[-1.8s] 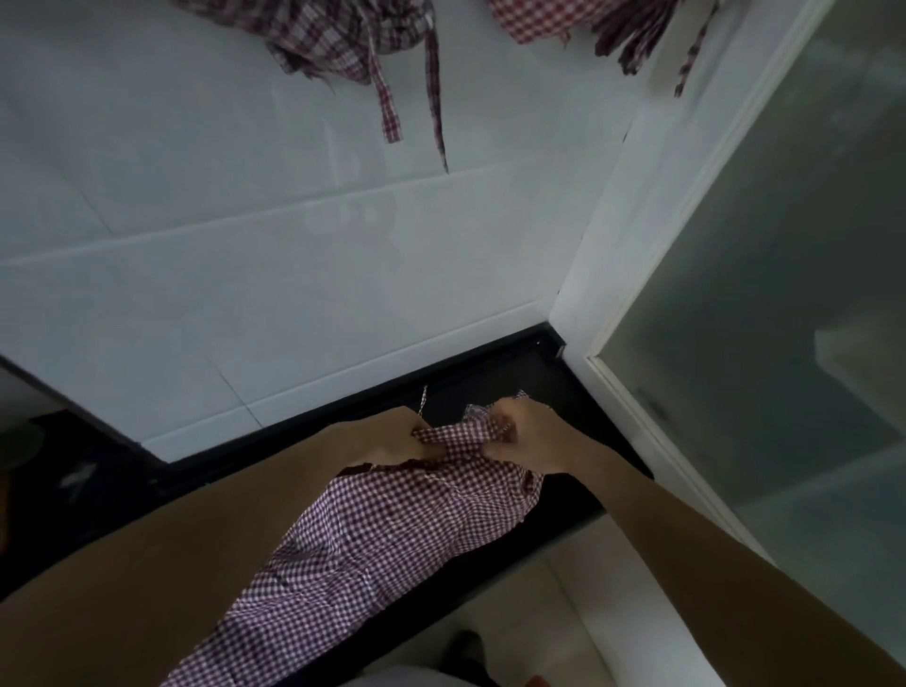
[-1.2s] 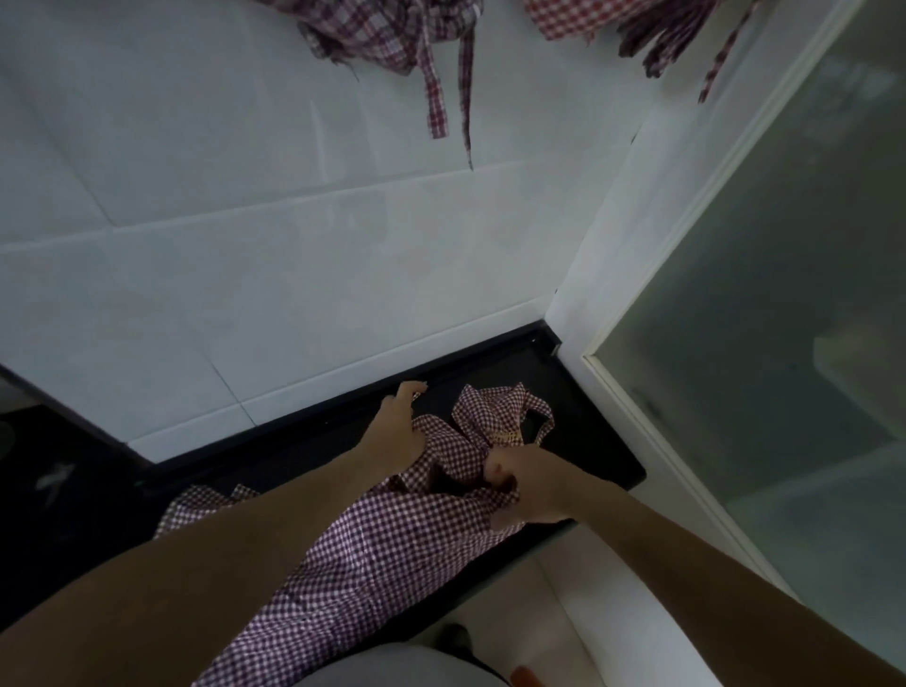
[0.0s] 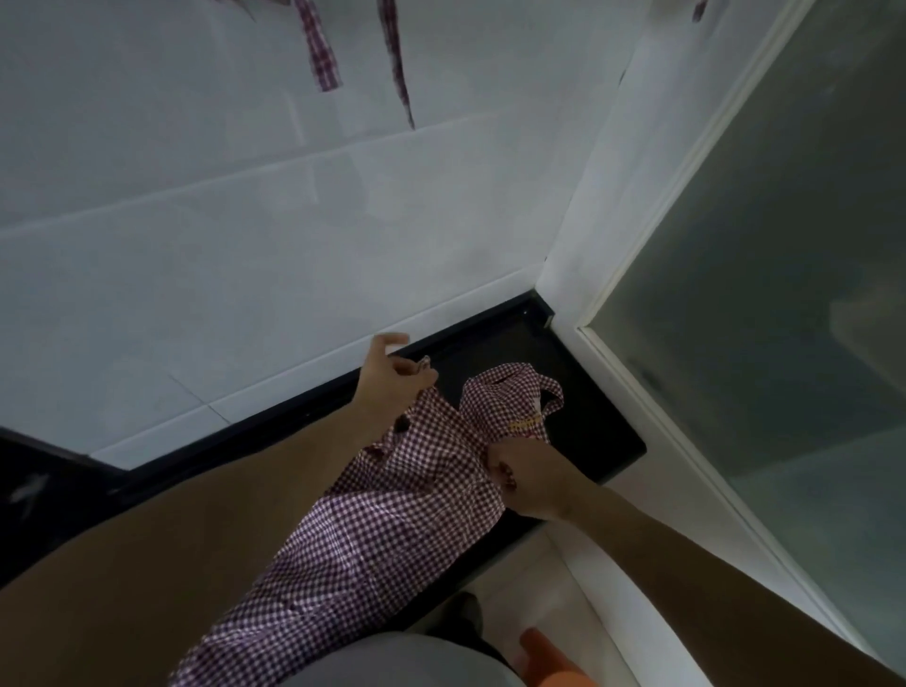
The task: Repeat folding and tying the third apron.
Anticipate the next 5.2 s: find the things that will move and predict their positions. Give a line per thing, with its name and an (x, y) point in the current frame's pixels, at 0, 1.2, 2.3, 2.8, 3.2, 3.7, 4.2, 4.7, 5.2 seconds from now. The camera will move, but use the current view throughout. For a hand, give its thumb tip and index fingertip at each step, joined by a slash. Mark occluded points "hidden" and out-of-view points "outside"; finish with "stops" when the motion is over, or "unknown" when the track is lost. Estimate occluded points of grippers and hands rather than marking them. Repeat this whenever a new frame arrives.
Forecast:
red and white checkered apron: (396, 524) (414, 550) (414, 532) (394, 541) (378, 558) (353, 588) (319, 598) (319, 587) (301, 601)
left hand: (435, 374)/(407, 341) (442, 490)/(431, 478) (382, 449)/(356, 398) (358, 492)/(338, 486) (287, 577)/(274, 531) (182, 602)/(172, 601) (109, 597)/(104, 576) (106, 562)/(112, 566) (109, 579)/(109, 540)
right hand: (495, 481)/(494, 480) (455, 433)/(483, 413) (479, 459)/(475, 451) (464, 450)/(466, 432) (439, 541)/(435, 457) (364, 509)/(359, 478) (297, 518)/(290, 496) (289, 504)/(298, 478) (285, 526)/(292, 488)

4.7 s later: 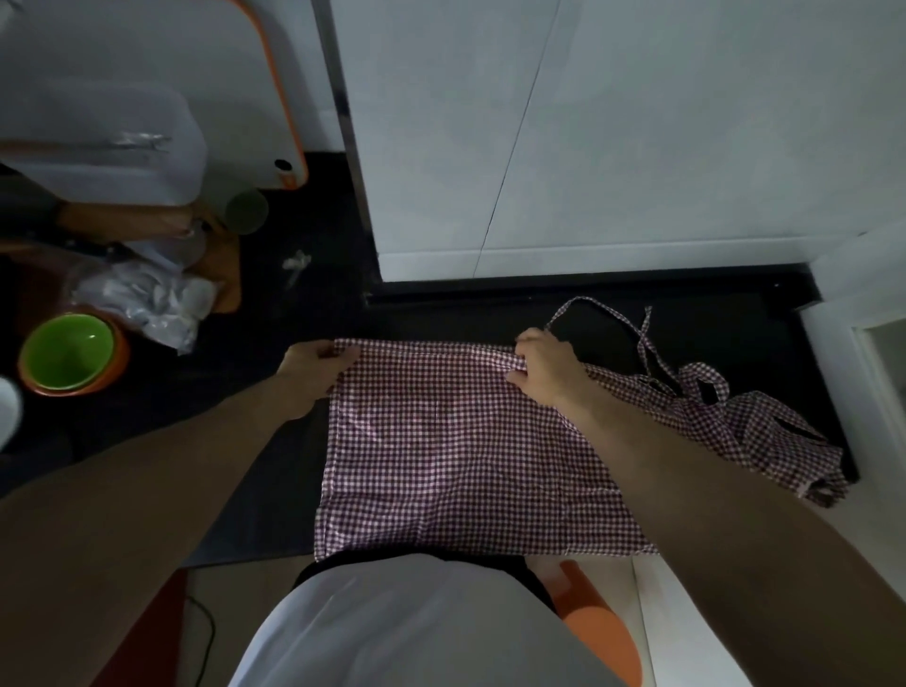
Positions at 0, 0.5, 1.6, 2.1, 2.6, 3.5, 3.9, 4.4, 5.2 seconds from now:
red and white checkered apron: (517, 453) (489, 456) (545, 451) (564, 452) (568, 481) (563, 484) (556, 483) (541, 475) (525, 410)
left hand: (361, 351)/(356, 356) (367, 366)/(371, 334) (456, 433)/(447, 366) (527, 405)/(513, 356) (594, 458)/(574, 376) (591, 465)/(572, 378) (584, 464)/(566, 378) (576, 458)/(557, 371) (601, 462)/(593, 373)
right hand: (505, 372)/(514, 352) (495, 388)/(505, 359) (826, 386)/(819, 404) (757, 438)/(784, 426) (844, 547)/(793, 511) (752, 452)/(755, 447) (698, 472)/(673, 451) (790, 438)/(829, 400) (860, 414)/(879, 384)

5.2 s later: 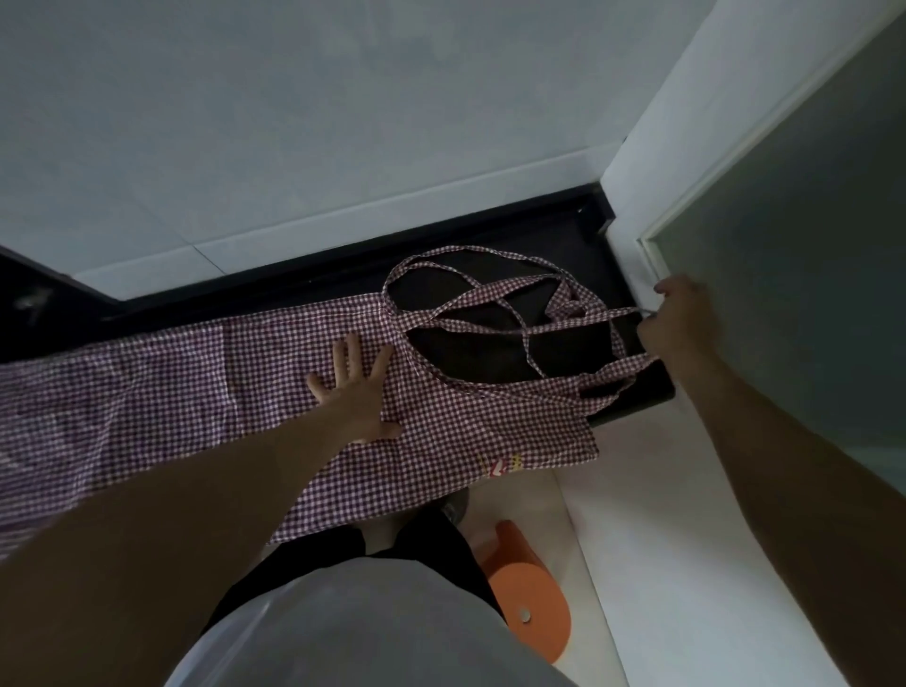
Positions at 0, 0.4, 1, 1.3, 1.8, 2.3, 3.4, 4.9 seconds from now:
red and white checkered apron: (297, 404) (277, 396) (273, 394) (269, 357) (321, 411) (300, 400) (355, 418) (357, 392)
left hand: (401, 437)/(385, 346) (382, 443)/(371, 351) (382, 440)/(375, 352) (390, 308)/(368, 277) (456, 231)/(456, 238) (480, 219)/(457, 217) (306, 408)/(267, 345) (320, 456)/(319, 449)
right hand: (646, 329)/(662, 293) (552, 344)/(584, 308) (500, 300)/(490, 272) (412, 402)/(421, 336) (431, 413)/(437, 339) (432, 417)/(439, 340) (424, 384)/(429, 315) (474, 451)/(472, 430)

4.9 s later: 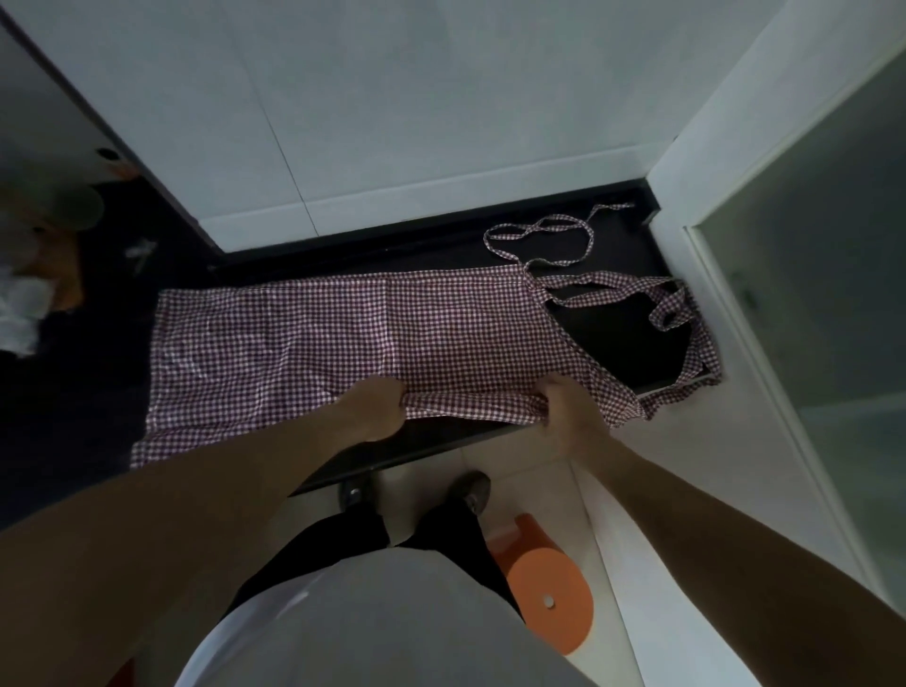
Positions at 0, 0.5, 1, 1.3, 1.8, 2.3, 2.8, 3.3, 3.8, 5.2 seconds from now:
red and white checkered apron: (432, 347) (421, 371) (412, 350) (401, 348) (403, 352) (380, 346) (377, 333) (392, 345) (395, 334) (407, 438)
right hand: (536, 407)/(532, 390) (574, 371)/(559, 375) (541, 291)/(553, 314) (529, 268)/(537, 297) (528, 287)/(539, 301) (540, 325)/(542, 318) (674, 292)/(676, 289) (468, 388)/(470, 333) (457, 386)/(453, 329) (568, 363)/(574, 372)

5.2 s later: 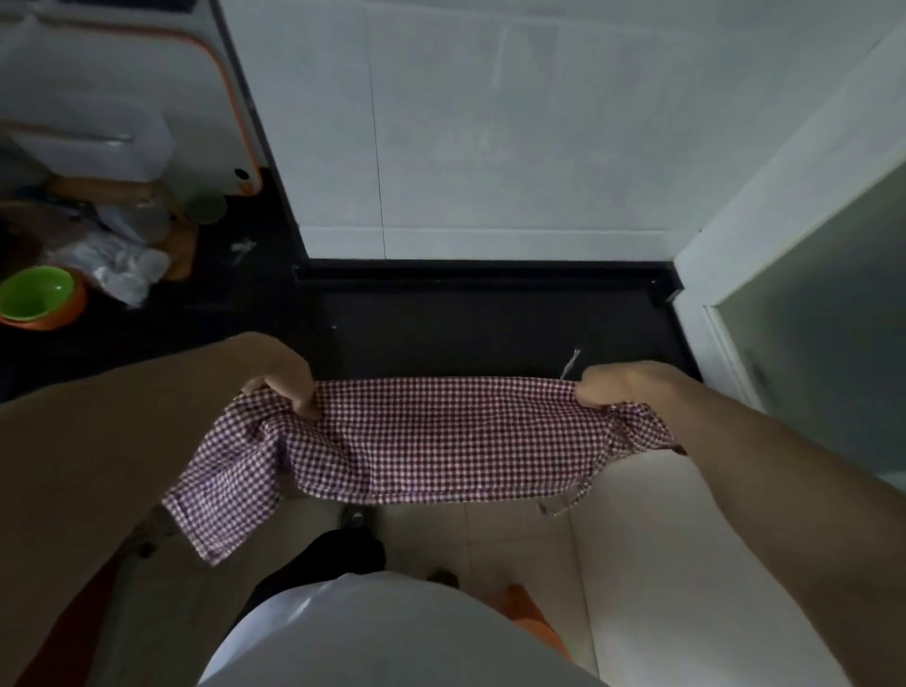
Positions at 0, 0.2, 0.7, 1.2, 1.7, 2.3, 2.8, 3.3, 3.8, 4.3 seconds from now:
red and white checkered apron: (425, 436) (421, 412) (407, 381) (393, 358) (404, 381) (410, 386) (386, 391) (366, 377) (353, 375) (356, 366)
right hand: (582, 392)/(586, 404) (557, 377)/(564, 390) (514, 359)/(523, 342) (484, 353)/(483, 334) (509, 384)/(505, 370) (525, 409)/(520, 387) (491, 412)/(487, 392) (500, 406)/(513, 395) (557, 388)/(558, 381) (629, 384)/(632, 386)

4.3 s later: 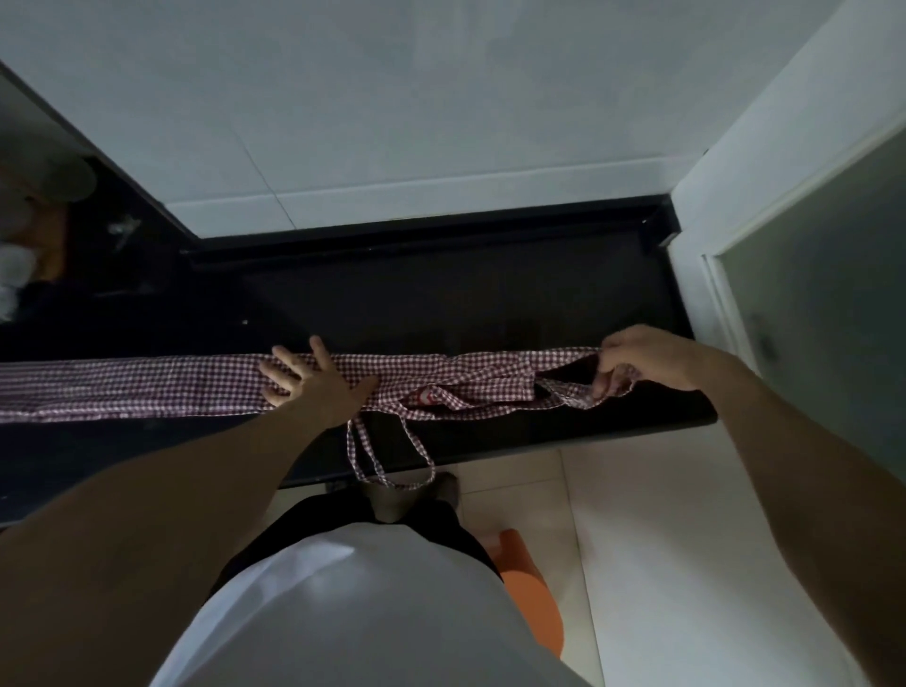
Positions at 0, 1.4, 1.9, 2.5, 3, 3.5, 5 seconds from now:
red and white checkered apron: (255, 385) (318, 377) (307, 375) (275, 378) (241, 383) (259, 383) (196, 393)
left hand: (380, 374)/(312, 340) (519, 378)/(499, 329) (561, 385)/(525, 311) (501, 340)/(487, 337) (421, 335)/(400, 307) (438, 370)/(440, 353) (358, 354)/(352, 365)
right hand: (597, 375)/(600, 379) (598, 303)/(596, 280) (511, 298)/(528, 282) (480, 379)/(482, 330) (467, 381)/(464, 343) (456, 391)/(497, 338) (391, 342)/(410, 345)

